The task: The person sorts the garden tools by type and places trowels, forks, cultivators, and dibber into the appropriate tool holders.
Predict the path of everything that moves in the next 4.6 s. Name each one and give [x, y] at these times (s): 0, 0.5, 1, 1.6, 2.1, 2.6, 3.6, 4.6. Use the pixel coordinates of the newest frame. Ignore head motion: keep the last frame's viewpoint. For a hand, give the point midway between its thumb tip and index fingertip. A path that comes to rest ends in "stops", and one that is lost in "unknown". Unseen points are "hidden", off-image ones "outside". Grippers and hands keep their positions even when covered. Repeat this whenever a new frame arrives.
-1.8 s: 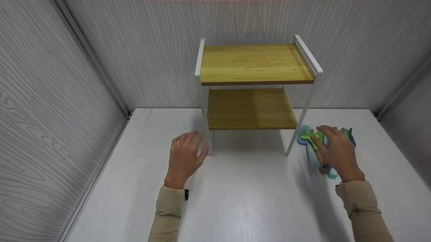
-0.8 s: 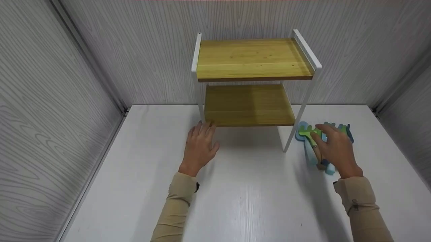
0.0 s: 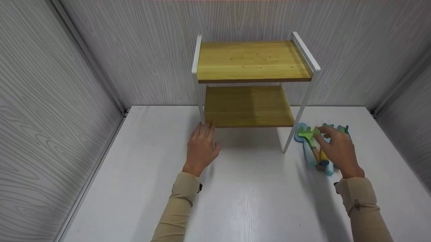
right hand: [314, 129] [316, 129] [316, 128] [314, 133] [317, 135] [316, 135] [317, 132] [316, 140]

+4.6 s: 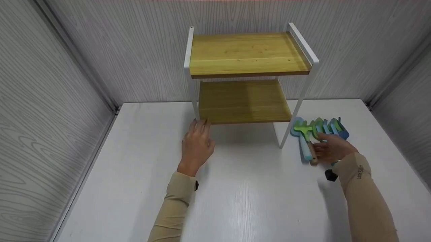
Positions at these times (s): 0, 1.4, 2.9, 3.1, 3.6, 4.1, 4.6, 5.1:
green hand rake with wooden handle: [308, 138] [307, 139] [315, 135] [316, 134] [320, 131] [321, 124] [322, 122] [317, 118]
right hand: [313, 134] [306, 141] [313, 138] [316, 139] [317, 135] [318, 132] [320, 130] [316, 125]

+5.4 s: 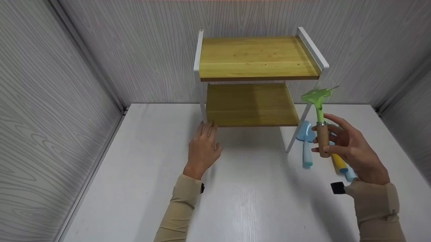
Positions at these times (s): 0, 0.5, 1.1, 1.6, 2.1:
green hand rake with wooden handle: [321, 120] [308, 113] [300, 107] [289, 103] [276, 97]
right hand: [319, 128] [307, 121] [298, 116] [287, 111] [276, 106]

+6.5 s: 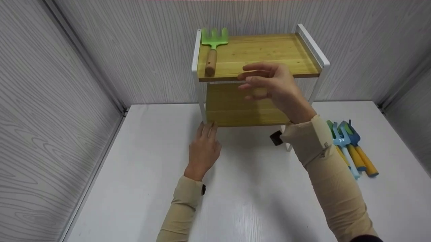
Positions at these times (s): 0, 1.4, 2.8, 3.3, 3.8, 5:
right hand: [240, 71] [270, 99] [295, 111] [303, 114] [314, 113] [333, 122]

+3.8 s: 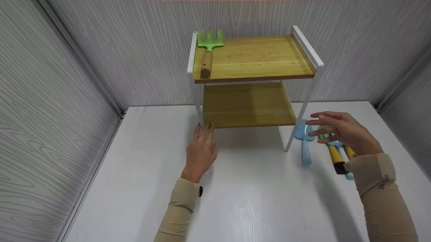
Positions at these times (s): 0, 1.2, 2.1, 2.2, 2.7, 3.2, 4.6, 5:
right hand: [310, 114] [329, 122] [338, 130] [340, 131] [346, 138] [347, 142] [336, 148] [331, 150]

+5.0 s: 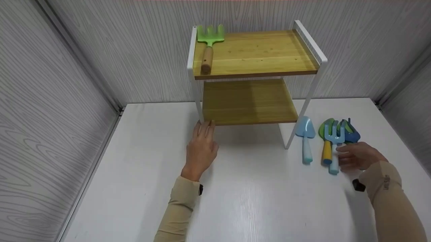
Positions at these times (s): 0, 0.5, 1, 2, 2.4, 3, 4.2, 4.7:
light blue hand fork: [335, 146] [335, 146] [332, 145] [334, 144] [335, 144] [337, 143] [333, 134] [332, 131]

